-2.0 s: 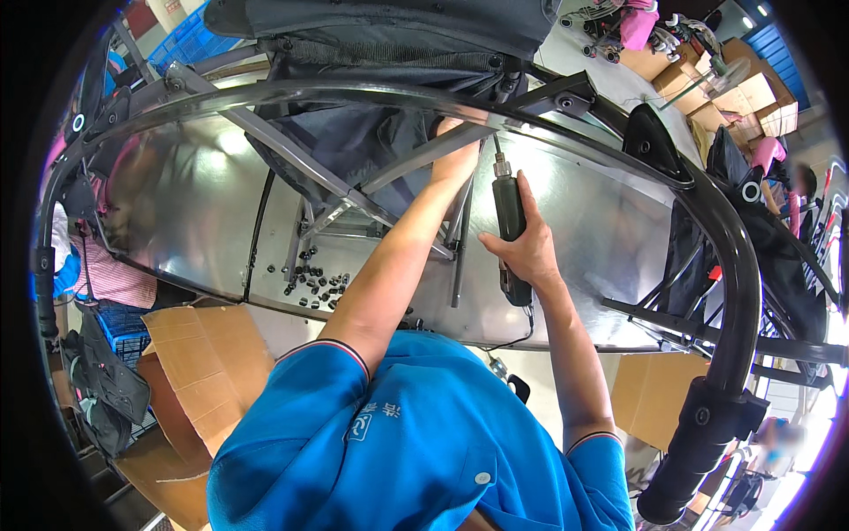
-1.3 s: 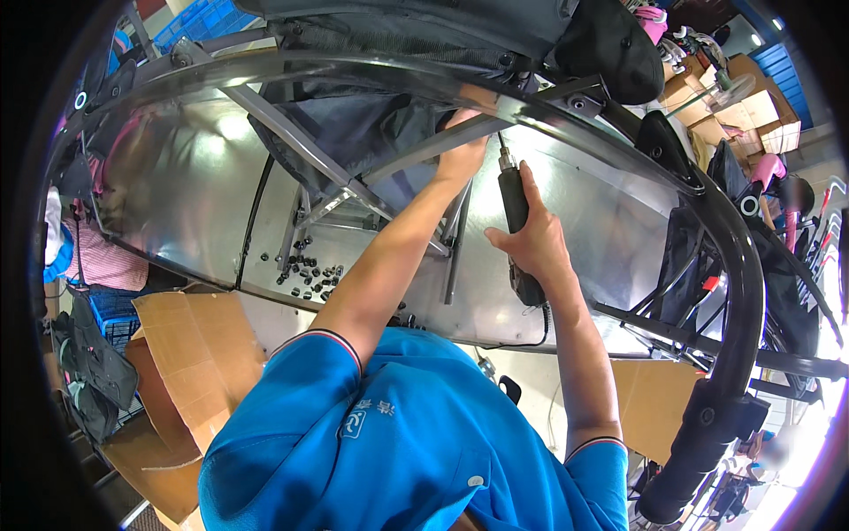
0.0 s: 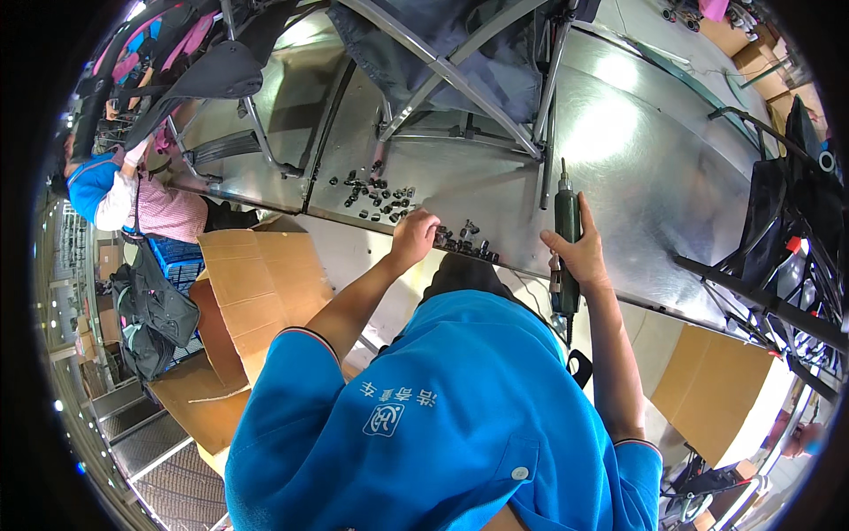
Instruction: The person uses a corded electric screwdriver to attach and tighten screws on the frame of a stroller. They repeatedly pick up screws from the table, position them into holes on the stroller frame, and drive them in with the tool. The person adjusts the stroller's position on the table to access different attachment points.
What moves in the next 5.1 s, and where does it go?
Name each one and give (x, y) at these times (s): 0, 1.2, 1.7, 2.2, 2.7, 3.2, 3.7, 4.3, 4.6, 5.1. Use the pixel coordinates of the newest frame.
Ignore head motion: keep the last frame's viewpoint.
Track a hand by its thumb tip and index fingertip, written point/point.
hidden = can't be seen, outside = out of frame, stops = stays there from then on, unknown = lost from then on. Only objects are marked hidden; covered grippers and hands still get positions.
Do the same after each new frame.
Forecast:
dark green corded electric screwdriver: (566, 242) (498, 248) (412, 203) (386, 183) (369, 149) (354, 145) (365, 158) (362, 158) (352, 152) (312, 89)
small screw with black cap: (435, 227) (492, 152) (418, 105) (383, 66) (400, 25) hidden hidden hidden hidden outside
left hand: (435, 227)/(437, 224) (487, 146)/(490, 142) (415, 105)/(421, 99) (386, 72)/(385, 71) (386, 12)/(396, 6) outside/(398, 1) outside outside outside outside
right hand: (543, 235)/(579, 198) (476, 262)/(507, 198) (378, 218)/(438, 148) (358, 198)/(428, 127) (329, 173)/(414, 121) (315, 166)/(406, 93) (319, 174)/(426, 110) (324, 172)/(417, 103) (311, 171)/(408, 99) (279, 102)/(357, 37)

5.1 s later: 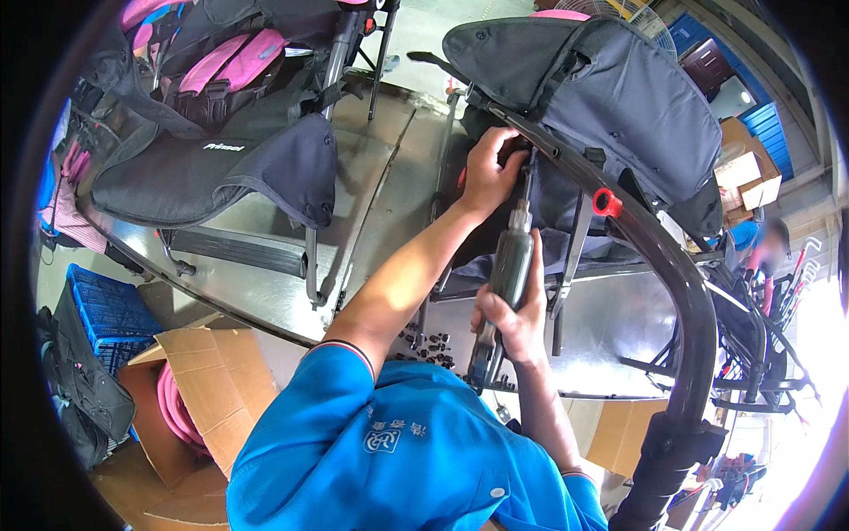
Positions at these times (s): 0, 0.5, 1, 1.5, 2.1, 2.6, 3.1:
dark green corded electric screwdriver: (505, 285) (495, 260) (501, 254) (505, 248) (511, 316) (548, 390) (551, 426)
left hand: (522, 156)/(517, 136) (522, 158)/(514, 141) (523, 157)/(516, 147) (523, 159)/(513, 143) (519, 147)/(512, 131) (469, 344)/(475, 334) (487, 376)/(491, 376)
right hand: (486, 297)/(537, 237) (487, 246)/(520, 209) (517, 223)/(493, 229) (508, 198)/(491, 207) (491, 321)/(531, 267) (538, 387)/(564, 354) (547, 422)/(564, 397)

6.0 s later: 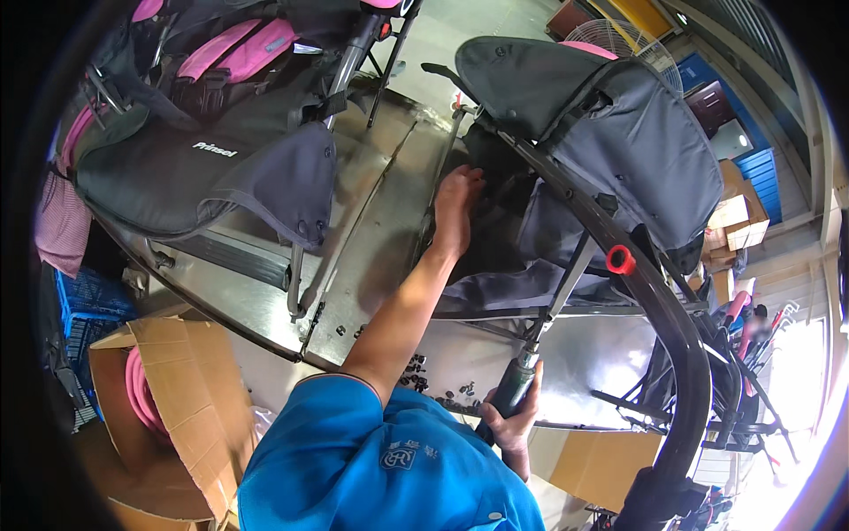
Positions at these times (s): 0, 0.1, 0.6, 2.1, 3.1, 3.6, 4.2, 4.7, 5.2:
dark green corded electric screwdriver: (511, 392) (511, 392) (513, 388) (501, 413) (463, 308) (465, 302) (474, 301) (496, 336) (772, 372)
black stroller with pink bumper bar: (570, 206) (570, 206) (570, 206) (570, 206) (570, 206) (570, 206) (570, 206) (570, 206) (574, 226)
left hand: (462, 178)/(476, 174) (477, 189)/(484, 174) (485, 181)/(499, 173) (484, 200)/(485, 193) (499, 213)/(492, 197) (501, 210)/(488, 200) (503, 212)/(488, 207) (457, 213)/(458, 199) unknown
right hand: (481, 405)/(539, 361) (481, 405)/(538, 361) (484, 401)/(536, 357) (479, 419)/(533, 375) (445, 302)/(488, 267) (449, 292)/(484, 260) (462, 280)/(480, 257) (478, 343)/(518, 298) (770, 361)/(765, 357)

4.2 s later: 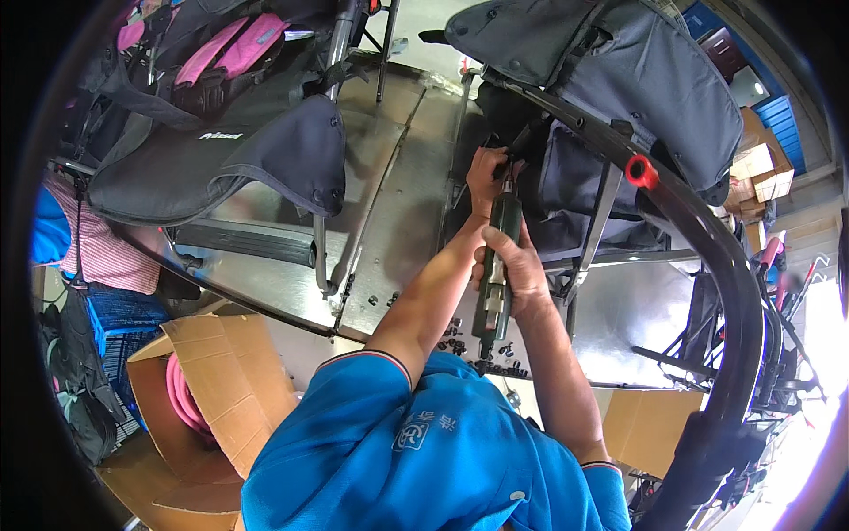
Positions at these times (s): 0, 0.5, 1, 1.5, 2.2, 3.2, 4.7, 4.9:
dark green corded electric screwdriver: (500, 252) (527, 288) (810, 319) (768, 298) (611, 432) (648, 389) (542, 372) (541, 376)
black stroller with pink bumper bar: (584, 153) (584, 153) (595, 170) (610, 159) (598, 165) (679, 265) (737, 283) (737, 283)
left hand: (521, 162)/(505, 158) (474, 169)/(474, 154) unknown
right hand: (484, 231)/(502, 207) (510, 296)/(546, 246) (808, 306)/(802, 302) (779, 292)/(768, 280) (618, 428)/(626, 414) (649, 382)/(647, 381) (550, 357)/(542, 344) (546, 362)/(542, 347)

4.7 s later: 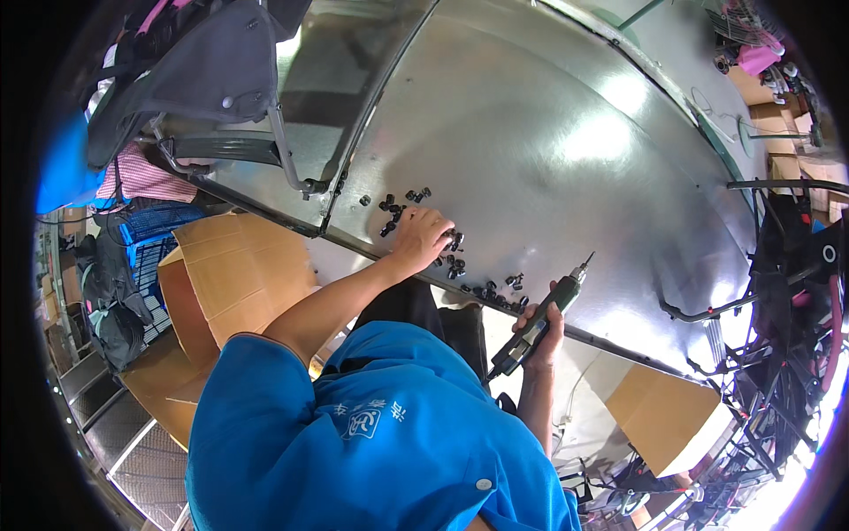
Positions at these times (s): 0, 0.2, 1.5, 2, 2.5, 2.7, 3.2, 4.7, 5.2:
dark green corded electric screwdriver: (541, 321) (537, 326) (464, 332) (305, 205) (297, 234) (369, 294) (646, 518) (587, 378) (624, 389)
black stroller with pink bumper bar: (199, 66) (199, 66) (199, 66) outside outside hidden outside (672, 53) (672, 53)
small screw with black cap: (454, 235) (459, 234) (412, 299) hidden hidden hidden hidden (674, 314) (684, 310)
left hand: (446, 236)/(449, 226) (455, 233)/(454, 230) (417, 289)/(408, 296) (247, 240)/(268, 231) (176, 200)/(167, 198) (165, 218)/(172, 212) (193, 361)/(159, 294) (520, 283)/(517, 278) (675, 296)/(678, 294)
right hand: (554, 306)/(553, 285) (545, 312)/(551, 290) (464, 362)/(468, 306) (293, 224)/(295, 170) (280, 252)/(289, 193) (340, 304)/(360, 251) (647, 517)/(707, 500) (581, 361)/(597, 353) (615, 394)/(651, 352)

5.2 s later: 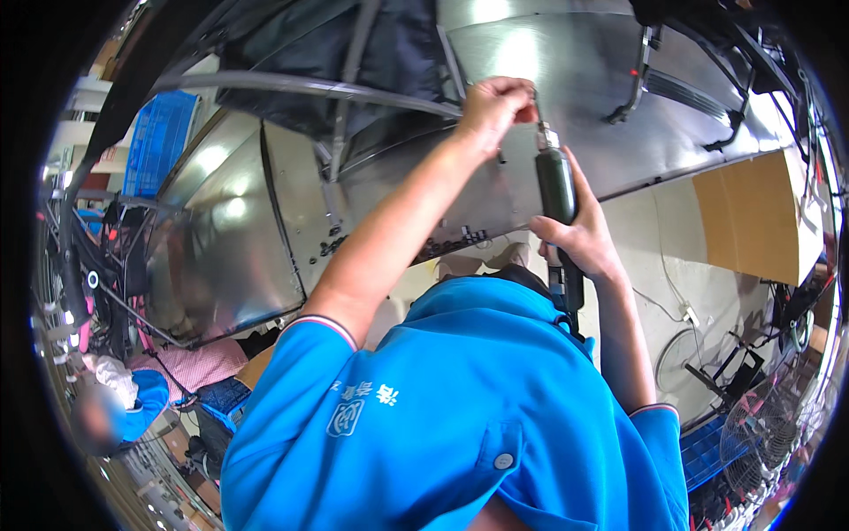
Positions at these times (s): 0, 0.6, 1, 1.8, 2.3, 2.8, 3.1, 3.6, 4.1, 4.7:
dark green corded electric screwdriver: (560, 212) (596, 162) (586, 131) (584, 99) (600, 115) (564, 105) (557, 99) outside outside outside
small screw with black cap: (533, 90) (545, 43) (528, 5) outside (609, 10) (575, 4) hidden hidden hidden hidden
left hand: (527, 93)/(532, 89) (523, 38)/(524, 35) (509, 2)/(506, 1) outside outside outside outside outside outside outside
right hand: (534, 224)/(561, 156) (576, 186)/(584, 104) (563, 151)/(571, 68) (561, 117)/(578, 45) (585, 105)/(588, 82) (548, 89)/(558, 89) (537, 89)/(552, 89) outside outside outside

